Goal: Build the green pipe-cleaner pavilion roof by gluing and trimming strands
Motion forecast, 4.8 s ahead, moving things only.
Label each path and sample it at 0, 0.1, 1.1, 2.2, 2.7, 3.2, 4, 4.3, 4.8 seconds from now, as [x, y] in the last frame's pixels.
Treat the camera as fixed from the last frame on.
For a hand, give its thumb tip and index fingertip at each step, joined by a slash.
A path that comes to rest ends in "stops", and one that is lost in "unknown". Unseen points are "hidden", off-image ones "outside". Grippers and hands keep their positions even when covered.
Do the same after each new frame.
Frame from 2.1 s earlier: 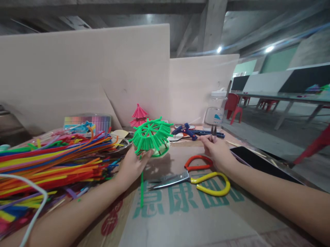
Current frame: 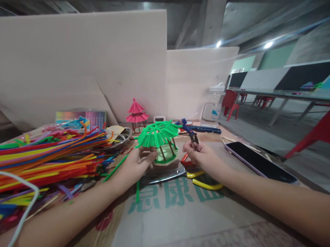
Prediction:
small thread snips: [194, 141] [196, 140] [192, 157] [186, 147] [193, 161] [193, 174] [195, 142] [189, 144] [184, 146]
left hand: [159, 153]/[156, 151] [157, 150]/[155, 147] [157, 150]/[154, 149] [148, 153]/[152, 147] [147, 157]/[153, 150] [150, 159]/[155, 152] [154, 151]/[154, 143] [151, 150]/[152, 144] [149, 151]/[151, 143]
right hand: [181, 146]/[187, 152] [183, 144]/[189, 149] [182, 157]/[175, 152] [187, 151]/[188, 159] [185, 161]/[180, 154] [186, 165]/[182, 170] [193, 144]/[188, 150] [189, 147]/[188, 154] [186, 148]/[181, 149]

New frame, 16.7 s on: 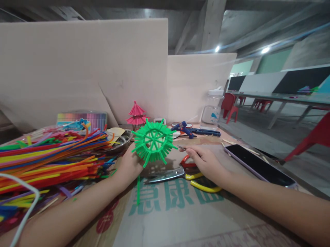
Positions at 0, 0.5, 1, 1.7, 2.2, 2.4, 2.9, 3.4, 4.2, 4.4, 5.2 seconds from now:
small thread snips: [183, 149] [182, 151] [183, 149] [181, 152] stops
right hand: [187, 150]/[180, 154] [185, 151]/[180, 156] [187, 148]/[181, 154] [183, 151]/[179, 161] stops

